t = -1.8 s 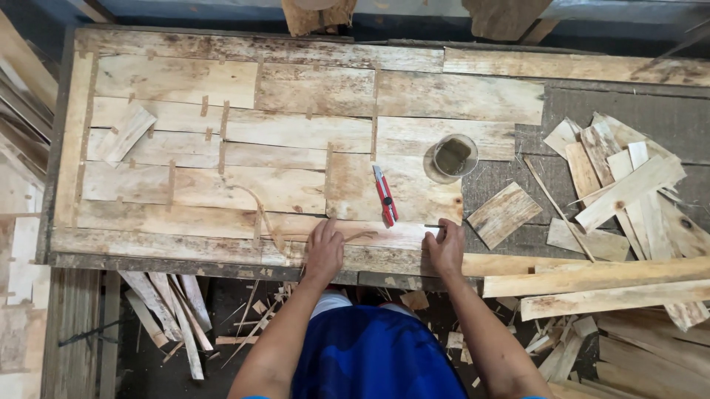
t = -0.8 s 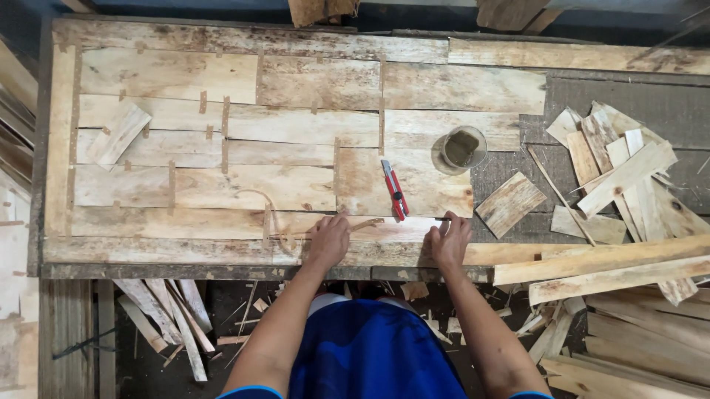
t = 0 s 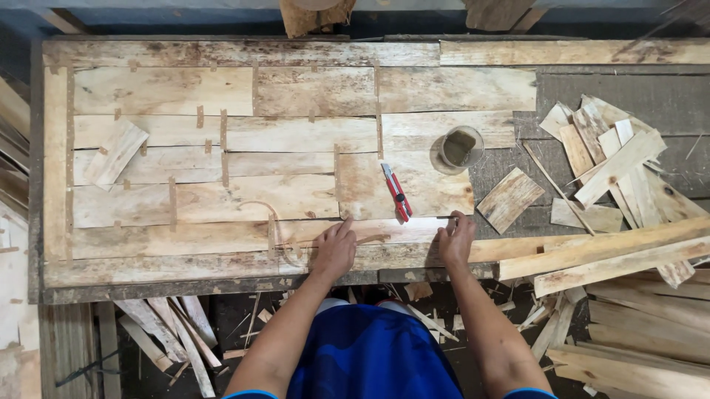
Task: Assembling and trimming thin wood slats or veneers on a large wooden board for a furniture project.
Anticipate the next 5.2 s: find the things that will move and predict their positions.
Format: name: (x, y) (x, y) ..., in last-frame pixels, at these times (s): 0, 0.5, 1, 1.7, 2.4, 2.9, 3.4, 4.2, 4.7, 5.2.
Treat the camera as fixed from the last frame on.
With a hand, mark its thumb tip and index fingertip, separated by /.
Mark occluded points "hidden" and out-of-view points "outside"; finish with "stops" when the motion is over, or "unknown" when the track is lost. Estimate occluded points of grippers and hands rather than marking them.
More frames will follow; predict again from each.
narrow pinkish veneer strip: (365, 231) (365, 232) (365, 231) (363, 235) (363, 234) (364, 231) (365, 231) (368, 232) (356, 237) (348, 245)
left hand: (354, 244)/(352, 238) (353, 245)/(350, 235) (353, 244)/(350, 232) (335, 216)/(334, 214) (354, 241)/(355, 226) (354, 249)/(358, 232) (354, 243)/(357, 228) (363, 244)/(363, 213) (369, 238)/(372, 214) (412, 221)/(399, 185)
right hand: (441, 230)/(455, 212) (410, 229)/(423, 206) (410, 226)/(422, 206) (416, 224)/(422, 205) (405, 229)/(415, 204) (424, 229)/(442, 209) (424, 227)/(436, 205) (421, 220)/(422, 201) (423, 222)/(421, 204) (418, 226)/(417, 216)

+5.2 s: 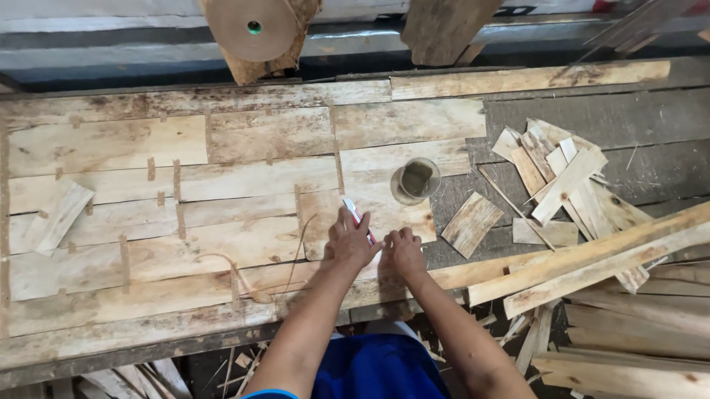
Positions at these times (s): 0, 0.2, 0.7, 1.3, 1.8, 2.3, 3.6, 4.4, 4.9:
red utility knife: (358, 221) (358, 221) (358, 221) (358, 221) (358, 221) (358, 221) (375, 189) (371, 200) (372, 180)
clear plastic cup with sponge: (416, 180) (416, 180) (420, 151) (411, 155) (411, 157) (407, 129) stops
left hand: (383, 245)/(368, 210) (385, 240)/(368, 209) (377, 237)/(364, 208) (380, 238)/(367, 208) (378, 239)/(365, 209) (372, 231)/(365, 208) (366, 223)/(351, 198) (361, 224)/(354, 208) (365, 224)/(355, 194)
right hand: (391, 248)/(390, 237) (402, 243)/(396, 234) (426, 164)/(429, 167) (418, 169)/(423, 170) (422, 169)/(427, 170) (381, 213)/(375, 200) (381, 203)/(382, 179) (379, 215)/(376, 198) (380, 190)/(376, 172)

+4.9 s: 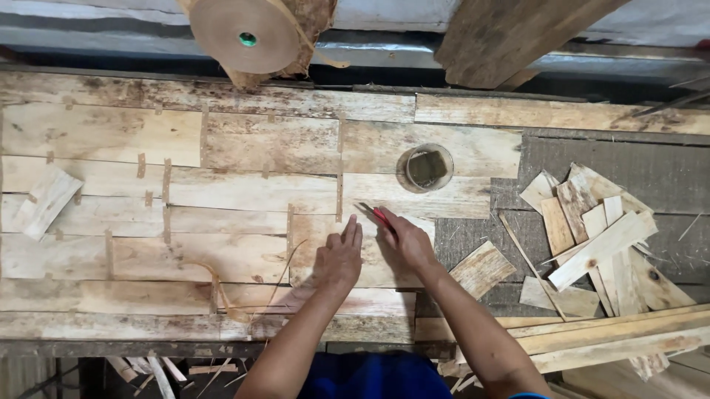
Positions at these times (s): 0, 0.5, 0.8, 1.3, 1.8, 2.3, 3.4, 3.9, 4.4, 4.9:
red utility knife: (377, 216) (366, 219) (373, 227) (370, 216) (363, 216) stops
right hand: (384, 228)/(384, 207) (375, 225)/(367, 210) (380, 233)/(376, 220) (378, 219)/(372, 207) (371, 219)/(366, 208) (372, 219)/(367, 208) stops

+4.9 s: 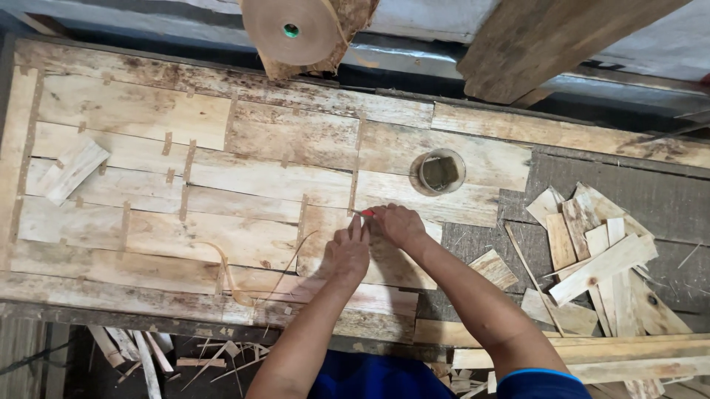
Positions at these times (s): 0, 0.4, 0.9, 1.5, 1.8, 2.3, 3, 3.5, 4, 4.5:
red utility knife: (368, 213) (369, 213) (371, 213) (373, 213) (373, 213) (376, 215) (379, 215) (383, 215) stops
left hand: (361, 250)/(364, 226) (358, 252)/(365, 225) (358, 251)/(365, 223) (354, 252)/(366, 222) (352, 248)/(355, 225) (359, 224)/(361, 207) (360, 223)/(361, 207) (358, 223)/(360, 207) (357, 223)/(359, 205) (364, 217)/(385, 191)
right hand: (377, 216)/(378, 212) (377, 216)/(378, 212) (378, 217)/(379, 212) (380, 216)/(381, 210) (380, 215)/(379, 211) (384, 219)/(383, 213) (386, 217)/(386, 212) (392, 218)/(392, 212) stops

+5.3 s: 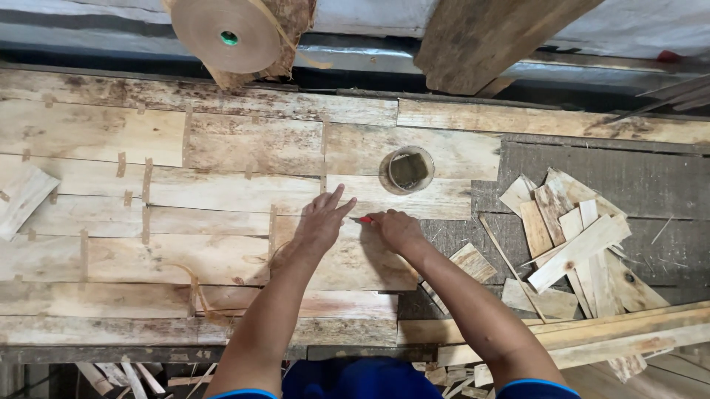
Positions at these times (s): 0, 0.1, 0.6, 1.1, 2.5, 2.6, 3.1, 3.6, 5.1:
red utility knife: (366, 219) (368, 220) (386, 219) (414, 223) (348, 214) (350, 213) (376, 216) (412, 219) (413, 234)
left hand: (340, 224)/(355, 201) (339, 223)/(355, 201) (339, 222)/(354, 200) (340, 224)/(355, 201) (335, 239)/(315, 217) (335, 238)/(315, 217) (343, 238)/(331, 216) (344, 235)/(330, 210) (338, 281)/(330, 238)
right hand: (374, 222)/(372, 217) (375, 222)/(373, 217) (393, 220)/(391, 218) (419, 222)/(420, 224) (355, 212)/(352, 212) (359, 212)/(355, 211) (385, 211)/(386, 217) (415, 229)/(417, 219) (404, 247)/(420, 234)

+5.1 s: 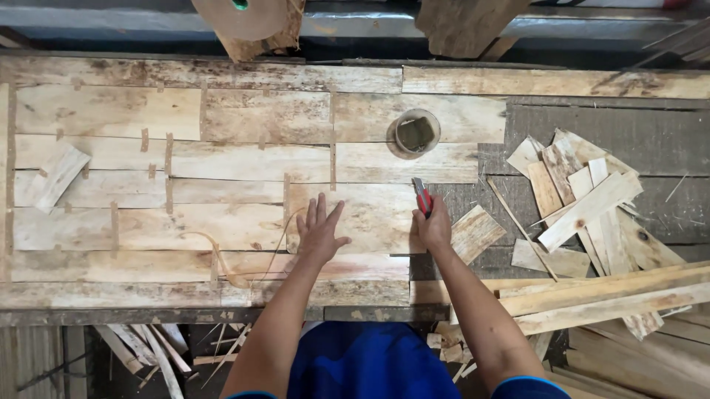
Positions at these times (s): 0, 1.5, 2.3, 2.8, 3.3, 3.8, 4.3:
red utility knife: (423, 198) (405, 191) (392, 199) (376, 230) (378, 221) (387, 220) (330, 249)
left hand: (349, 244)/(341, 203) (348, 239)/(339, 203) (349, 241)/(340, 202) (325, 238)/(334, 215) (320, 236)/(322, 213) (319, 238)/(316, 226) (318, 237)/(316, 224)
right hand: (414, 211)/(430, 198) (411, 199)/(414, 183) (399, 210)/(396, 191) (373, 243)/(383, 234) (372, 232)/(384, 227) (391, 223)/(389, 227) (339, 252)/(329, 242)

